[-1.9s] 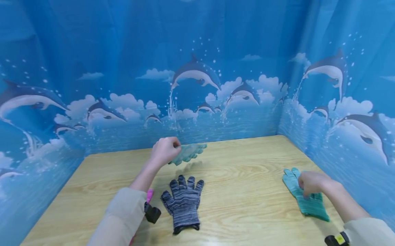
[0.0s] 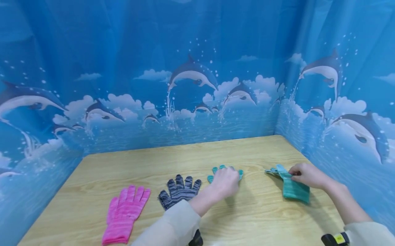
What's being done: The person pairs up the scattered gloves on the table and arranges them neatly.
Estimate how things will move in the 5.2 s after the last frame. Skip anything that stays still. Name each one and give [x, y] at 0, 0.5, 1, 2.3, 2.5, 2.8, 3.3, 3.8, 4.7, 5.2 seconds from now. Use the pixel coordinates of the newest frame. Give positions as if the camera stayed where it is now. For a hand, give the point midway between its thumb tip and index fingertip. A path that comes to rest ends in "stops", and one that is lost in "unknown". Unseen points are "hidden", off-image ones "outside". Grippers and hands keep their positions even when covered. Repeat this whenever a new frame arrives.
teal knit glove: [225, 175] [235, 184] [238, 188] [234, 196] stops
teal knit glove: [291, 183] [293, 180] [279, 171] [258, 168] [250, 167] [243, 173] [237, 182] [236, 189] stops
left hand: [231, 183] [244, 196] [248, 208] [232, 216] [231, 217] [230, 218] [230, 219] [229, 219] [227, 214] [223, 196]
right hand: [289, 178] [291, 174] [279, 165] [258, 160] [251, 161] [243, 166] [238, 174] [235, 183] [232, 188] [245, 192]

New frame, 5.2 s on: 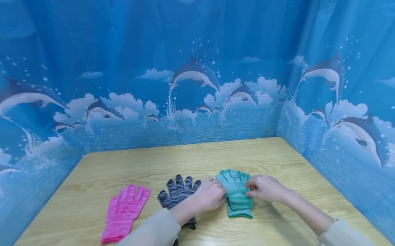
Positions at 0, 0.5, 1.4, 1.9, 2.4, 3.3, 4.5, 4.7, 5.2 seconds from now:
left hand: [223, 197] [223, 196] [223, 191] [223, 194] [223, 195] [223, 185] [230, 203] [231, 208] [230, 209]
right hand: [246, 193] [245, 200] [243, 200] [239, 211] [237, 213] [237, 213] [245, 177] stops

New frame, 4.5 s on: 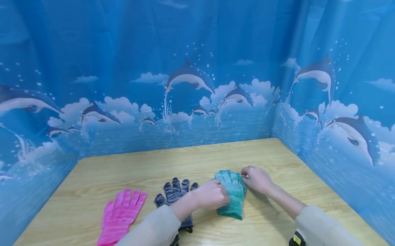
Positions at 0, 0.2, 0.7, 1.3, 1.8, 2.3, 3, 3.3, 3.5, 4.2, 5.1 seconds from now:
left hand: [226, 205] [228, 210] [227, 211] [226, 211] [227, 211] [230, 214] stops
right hand: [242, 178] [241, 178] [241, 178] [245, 176] [238, 172] [231, 173] [234, 172] [234, 174] [236, 173] [236, 177] [238, 174]

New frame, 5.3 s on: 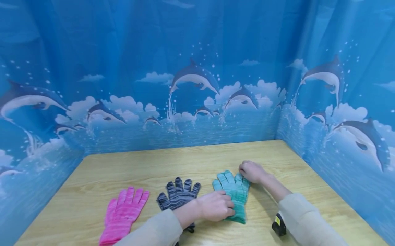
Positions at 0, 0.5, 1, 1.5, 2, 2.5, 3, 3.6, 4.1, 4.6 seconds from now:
right hand: [239, 172] [239, 177] [236, 177] [227, 173] [226, 173] [228, 173] [227, 176] [228, 173] [219, 176] [220, 173]

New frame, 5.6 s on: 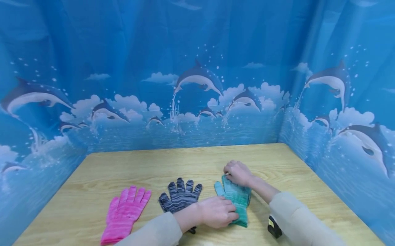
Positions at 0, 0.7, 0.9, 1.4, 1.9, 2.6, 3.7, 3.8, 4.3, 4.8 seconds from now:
left hand: [234, 221] [216, 190] [219, 193] [219, 194] [224, 187] [224, 188] [232, 191] [232, 192] [232, 192] [241, 197]
right hand: [225, 176] [239, 190] [239, 192] [239, 194] [234, 187] [232, 185] [239, 182] [239, 183] [240, 184] [247, 179]

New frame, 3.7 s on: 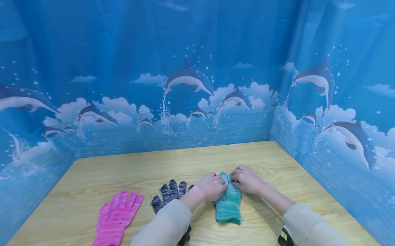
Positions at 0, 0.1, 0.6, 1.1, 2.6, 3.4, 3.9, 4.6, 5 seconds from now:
left hand: [225, 191] [225, 191] [224, 192] [233, 197] [236, 207] [236, 216] [233, 223] stops
right hand: [232, 181] [231, 183] [233, 183] [239, 178] [243, 181] [240, 189] [239, 192] [237, 199] [240, 197]

